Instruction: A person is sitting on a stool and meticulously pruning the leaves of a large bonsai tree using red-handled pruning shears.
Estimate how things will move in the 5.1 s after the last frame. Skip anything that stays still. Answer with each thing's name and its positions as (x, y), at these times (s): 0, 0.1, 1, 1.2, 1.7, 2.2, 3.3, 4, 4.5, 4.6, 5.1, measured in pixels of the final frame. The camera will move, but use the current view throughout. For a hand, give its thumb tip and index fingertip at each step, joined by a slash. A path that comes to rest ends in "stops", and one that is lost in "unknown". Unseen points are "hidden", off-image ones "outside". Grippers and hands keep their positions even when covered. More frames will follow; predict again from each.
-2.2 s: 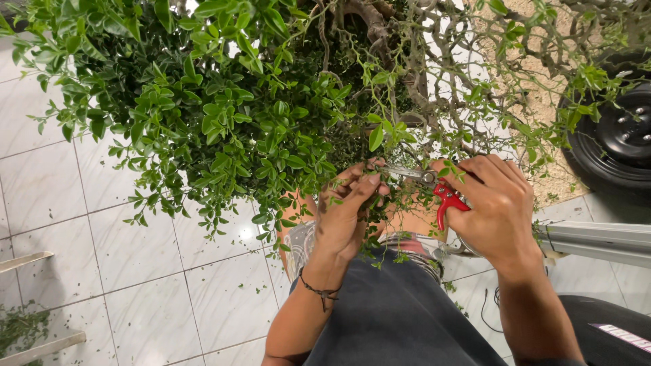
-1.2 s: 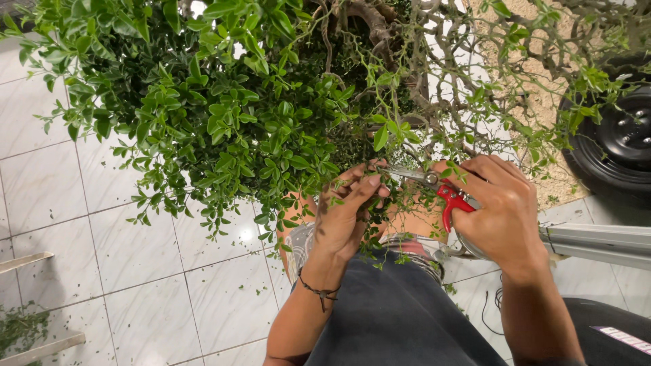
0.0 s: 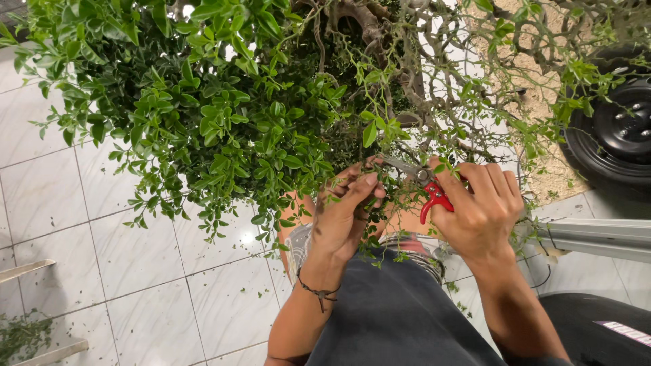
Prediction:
red-handled pruning shears: (426, 181) (426, 180) (438, 183) (439, 185) (433, 181) (439, 180) (425, 203) (423, 202) (427, 201) stops
left hand: (375, 188)/(373, 183) (375, 188)/(373, 183) (375, 182)/(382, 184) (373, 184)/(384, 179) (375, 181)/(386, 183) (375, 182)/(386, 181) stops
right hand: (457, 191)/(440, 178) (455, 188)/(439, 178) (463, 174)/(455, 188) (479, 183)/(448, 185) (454, 167)/(442, 172) (457, 177)/(456, 171) (418, 217)/(420, 202) (422, 222)/(420, 207) (426, 220)/(421, 209) (425, 220)/(421, 209) (429, 222)/(426, 211)

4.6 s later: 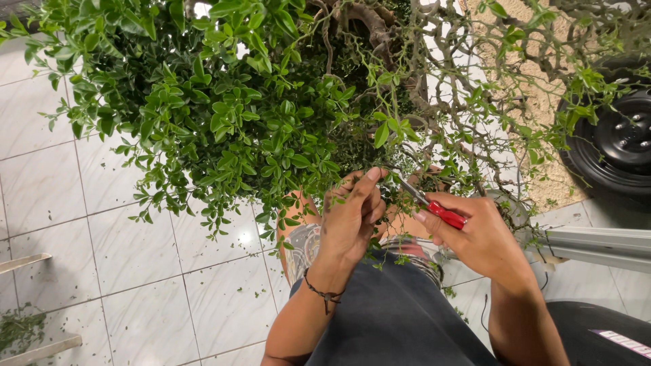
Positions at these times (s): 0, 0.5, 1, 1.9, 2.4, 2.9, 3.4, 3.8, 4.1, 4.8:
red-handled pruning shears: (429, 203) (433, 207) (433, 207) (429, 205) (432, 208) (431, 203) (427, 201) (427, 200) (444, 195) (398, 216)
left hand: (379, 178)/(388, 178) (379, 179)/(388, 180) (378, 179)/(388, 180) (377, 181)/(388, 180) (377, 180)/(386, 179) (377, 180)/(388, 179) (378, 181)/(387, 180) (380, 180)/(387, 182) (363, 177)/(382, 172) (368, 189)/(374, 179)
right hand: (428, 223)/(424, 212) (433, 226)/(429, 214) (429, 228)/(427, 212) (427, 224)/(424, 207) (429, 226)/(425, 208) (425, 223)/(422, 206) (423, 222)/(421, 203) (424, 215)/(423, 197) (440, 212)/(442, 191) (404, 227)/(391, 258)

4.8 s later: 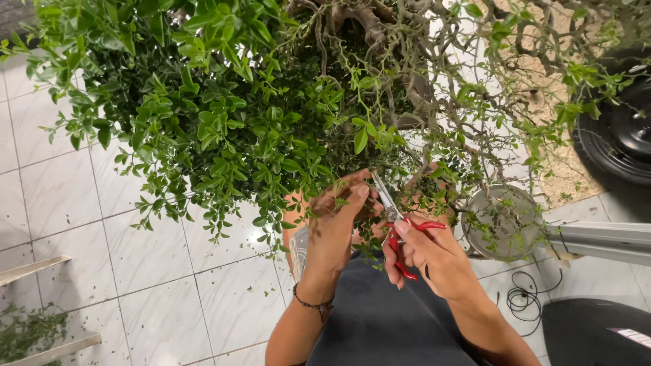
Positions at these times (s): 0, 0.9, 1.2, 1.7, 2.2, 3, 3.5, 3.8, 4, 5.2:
red-handled pruning shears: (395, 218) (391, 212) (391, 211) (392, 212) (390, 207) (416, 229) (411, 222) (407, 220) (407, 220) (427, 209)
left hand: (363, 191)/(371, 180) (360, 194)/(364, 174) (360, 193)/(363, 174) (361, 190)/(367, 171) (365, 190)/(374, 174) (367, 211)/(366, 192) (364, 206)/(371, 193) (363, 207)/(368, 194) (362, 206)/(368, 193) (361, 200)/(363, 192)
right hand: (401, 228)/(389, 260) (402, 219)/(391, 243) (403, 217)/(383, 235) (406, 219)/(382, 238) (402, 213)/(370, 233) (421, 247)/(400, 252) (420, 228)/(422, 217) (413, 229)/(414, 208) (411, 231)/(413, 211) (469, 212)/(437, 189)

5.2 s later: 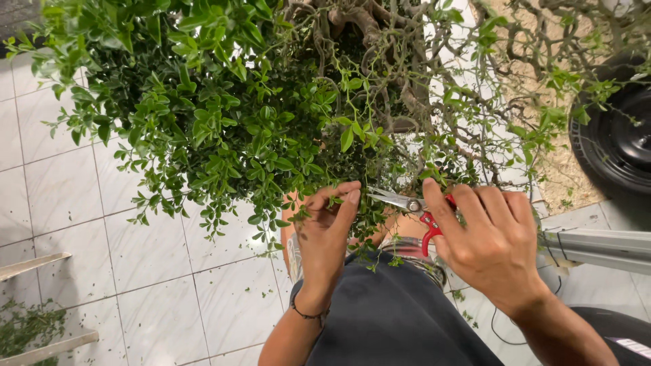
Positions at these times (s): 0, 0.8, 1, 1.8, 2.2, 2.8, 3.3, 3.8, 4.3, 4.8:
red-handled pruning shears: (420, 209) (422, 222) (416, 225) (412, 223) (430, 223) (426, 216) (439, 218) (418, 231) (416, 232) (411, 227)
left hand: (355, 200)/(358, 192) (364, 212)/(355, 192) (362, 207)/(366, 197) (365, 209)/(367, 196) (366, 202)/(369, 191) (366, 203)/(369, 190) (352, 194)/(365, 187) (369, 193)/(382, 202) (371, 196)/(383, 202) (367, 193)/(386, 190)
right hand: (461, 213)/(430, 190) (445, 233)/(432, 208) (436, 243)/(425, 216) (425, 227)/(420, 213) (459, 231)/(439, 207) (459, 210)/(434, 201) (464, 220)/(447, 205) (441, 237)/(427, 223) (437, 234)/(421, 221) (425, 241)/(413, 218)

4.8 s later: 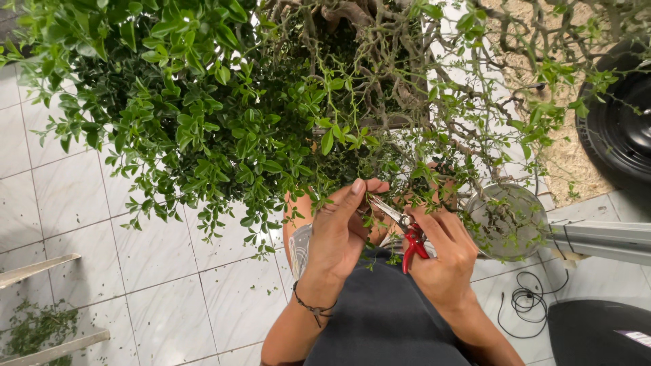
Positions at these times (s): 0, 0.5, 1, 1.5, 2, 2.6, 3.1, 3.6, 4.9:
red-handled pruning shears: (408, 226) (402, 224) (403, 223) (434, 196) (428, 193) (459, 211) (516, 246) (555, 280) (456, 269)
left hand: (362, 192)/(381, 189) (364, 192)/(380, 183) (365, 192)/(382, 186) (358, 177)/(375, 163) (360, 182)/(378, 167) (362, 175)/(378, 164) (365, 199)/(378, 212) (295, 242)/(296, 227) (312, 350)/(353, 348)
right hand: (423, 239)/(410, 216) (408, 240)/(400, 217) (408, 236)/(407, 217) (462, 216)/(448, 183) (456, 211)/(442, 181) (482, 224)/(472, 200) (516, 248)/(517, 232) (533, 274)/(540, 281) (468, 290)/(426, 275)

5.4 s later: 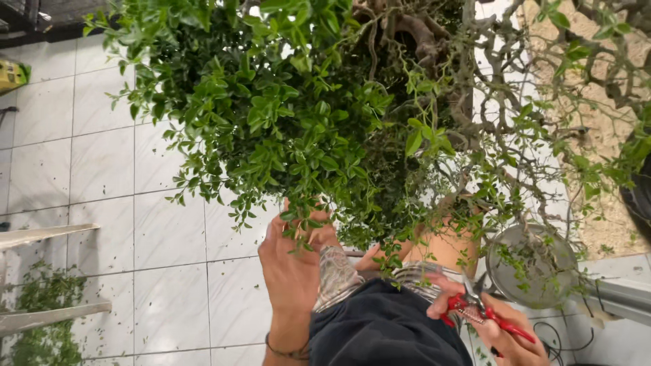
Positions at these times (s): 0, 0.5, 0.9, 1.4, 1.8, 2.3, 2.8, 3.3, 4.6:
red-handled pruning shears: (473, 303) (443, 307) (455, 308) (457, 308) (450, 308) (450, 312) (414, 297) (415, 272) (397, 254)
large bonsai tree: (371, 97) (371, 97) (371, 97) (371, 103) (374, 104) (379, 102) (397, 118) (405, 122) (406, 133)
left hand: (279, 233)/(290, 222) (294, 209)/(296, 214) (264, 189)/(282, 190) (284, 184)/(292, 197) (291, 200)/(317, 190) (350, 214)/(367, 214) (364, 224)/(373, 206) (377, 221)/(387, 200) (369, 224)/(388, 211)
right hand: (481, 319)/(439, 307) (440, 332)/(420, 311) (452, 327)/(430, 294) (453, 326)/(432, 294) (447, 327)/(427, 294) (450, 328)/(422, 304) (425, 313)/(394, 304) (428, 284)/(398, 286) (406, 266)/(391, 270)

